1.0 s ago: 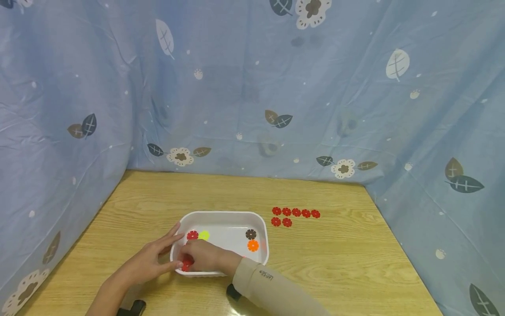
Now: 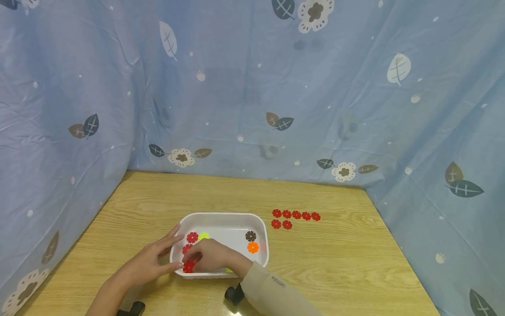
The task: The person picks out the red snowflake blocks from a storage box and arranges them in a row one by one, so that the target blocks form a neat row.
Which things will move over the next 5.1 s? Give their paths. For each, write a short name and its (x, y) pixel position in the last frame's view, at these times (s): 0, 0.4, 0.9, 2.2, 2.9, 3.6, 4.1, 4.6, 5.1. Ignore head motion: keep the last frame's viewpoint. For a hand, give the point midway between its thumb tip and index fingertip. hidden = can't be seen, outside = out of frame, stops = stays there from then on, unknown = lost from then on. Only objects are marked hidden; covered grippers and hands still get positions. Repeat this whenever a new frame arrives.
red snowflake block: (189, 267) (199, 257) (225, 230) (288, 221) (298, 224) stops
right hand: (189, 268) (198, 257) (227, 231) (291, 221) (301, 223) (301, 223) (302, 221) (286, 217) (246, 219)

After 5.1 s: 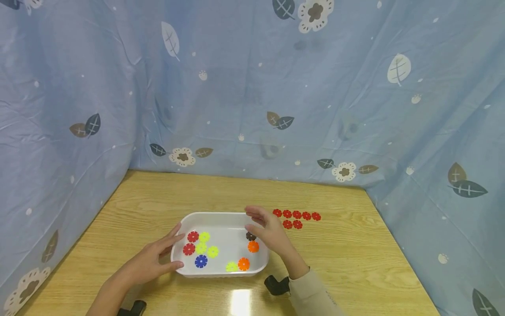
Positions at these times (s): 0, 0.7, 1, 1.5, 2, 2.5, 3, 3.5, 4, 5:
red snowflake block: (189, 249) (189, 249) (189, 249) (189, 249) (188, 250) (187, 251) (188, 252) (191, 246) (202, 238) (282, 217)
right hand: (246, 218) (197, 231) (191, 238) (189, 249) (188, 253) (187, 253) (187, 254) (189, 249) (202, 239) (284, 219)

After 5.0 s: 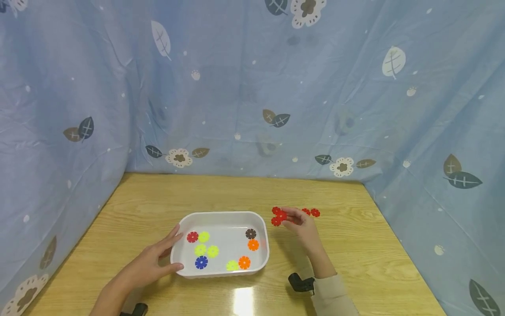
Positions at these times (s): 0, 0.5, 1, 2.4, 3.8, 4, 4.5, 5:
red snowflake block: (281, 215) (305, 215) (307, 220) hidden (308, 221) stops
right hand: (283, 217) (308, 216) (312, 219) (303, 214) (205, 220) (195, 223) (188, 228) (192, 233)

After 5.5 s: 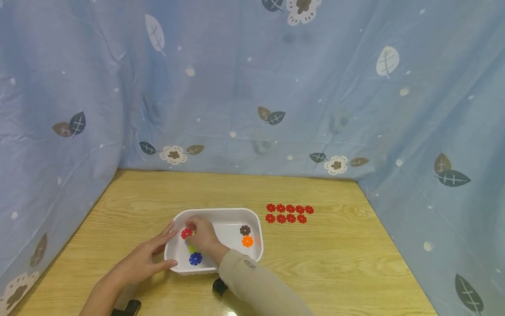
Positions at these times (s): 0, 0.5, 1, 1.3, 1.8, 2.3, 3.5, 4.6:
red snowflake block: (186, 233) (186, 234) (184, 236) (183, 237) (186, 231) (201, 224) (267, 208) (313, 218)
right hand: (185, 234) (184, 238) (182, 241) (180, 241) (185, 233) (201, 224) (270, 208) (318, 218)

